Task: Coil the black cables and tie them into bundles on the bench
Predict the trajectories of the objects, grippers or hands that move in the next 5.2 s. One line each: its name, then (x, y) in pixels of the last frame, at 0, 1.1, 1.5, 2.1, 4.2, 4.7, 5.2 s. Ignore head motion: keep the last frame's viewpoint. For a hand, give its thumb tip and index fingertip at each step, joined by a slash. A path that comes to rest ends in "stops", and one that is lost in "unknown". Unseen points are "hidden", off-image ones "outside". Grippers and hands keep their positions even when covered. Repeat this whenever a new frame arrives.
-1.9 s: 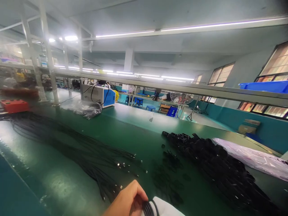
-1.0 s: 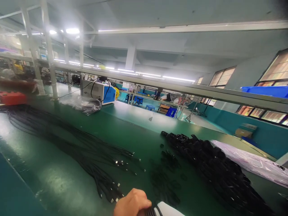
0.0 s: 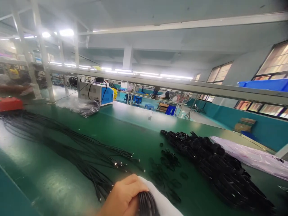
black cable: (147, 204) (145, 198) (144, 201) (160, 190) (150, 193) (153, 194) (157, 194)
left hand: (139, 193)/(150, 200) (135, 192)/(139, 192) (133, 193)/(139, 193) (132, 174)/(132, 175) (144, 211)/(152, 184) (146, 195)/(144, 198) (149, 185)/(158, 176)

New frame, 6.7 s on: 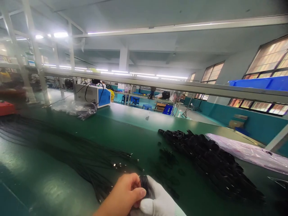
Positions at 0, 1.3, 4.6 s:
left hand: (145, 192)/(140, 192) (138, 184)/(147, 170) (125, 164)/(130, 167)
right hand: (146, 205)/(139, 186) (154, 183)/(137, 188) (137, 197)/(125, 199)

